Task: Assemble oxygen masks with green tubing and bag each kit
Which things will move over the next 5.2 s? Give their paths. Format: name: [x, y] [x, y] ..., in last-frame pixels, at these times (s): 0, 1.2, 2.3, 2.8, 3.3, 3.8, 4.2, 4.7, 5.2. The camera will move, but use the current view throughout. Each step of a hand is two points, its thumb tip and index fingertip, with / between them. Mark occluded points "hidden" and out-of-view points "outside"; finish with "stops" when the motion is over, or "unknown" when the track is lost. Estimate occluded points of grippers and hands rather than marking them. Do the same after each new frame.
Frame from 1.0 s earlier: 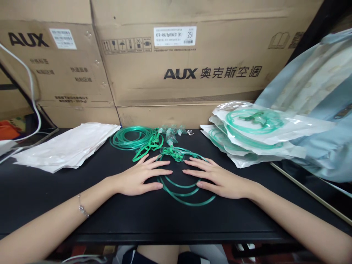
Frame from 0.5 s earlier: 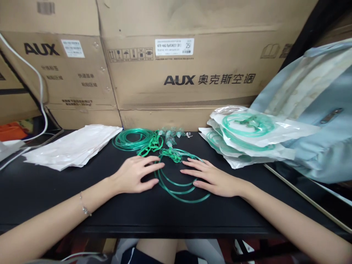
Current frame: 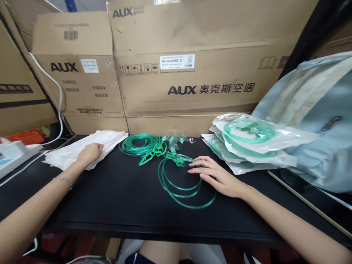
oxygen mask with coiled green tubing: [184, 180] [184, 180] [190, 187] [194, 190] [173, 189] [177, 183] [175, 179] [175, 183] [181, 183]
white and clear packaging pouch: [91, 148] [190, 141] [199, 132] [203, 130] [190, 132] [189, 134] [188, 138] [186, 145] [185, 146]
left hand: [104, 146]/[104, 150] [158, 136]/[157, 132] unknown
right hand: [200, 176]/[188, 173] [212, 133]/[202, 129] [216, 131]/[209, 123] [218, 128]/[212, 120] [193, 140]/[188, 134] [185, 148]/[181, 143] [185, 152]/[180, 148] [188, 172]/[204, 156] [193, 163]/[199, 162]

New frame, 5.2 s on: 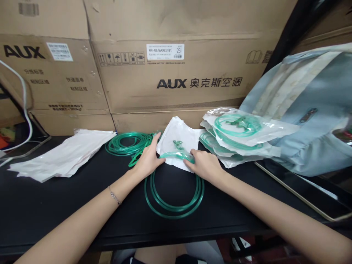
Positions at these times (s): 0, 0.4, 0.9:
oxygen mask with coiled green tubing: [175, 181] [184, 174] [201, 152]
white and clear packaging pouch: [178, 143] [181, 141] [162, 166]
left hand: [165, 157]/[161, 137] [172, 154]/[162, 150] [173, 155]/[174, 145]
right hand: [186, 159]/[191, 158] [194, 146]/[199, 144] [182, 134]/[178, 134]

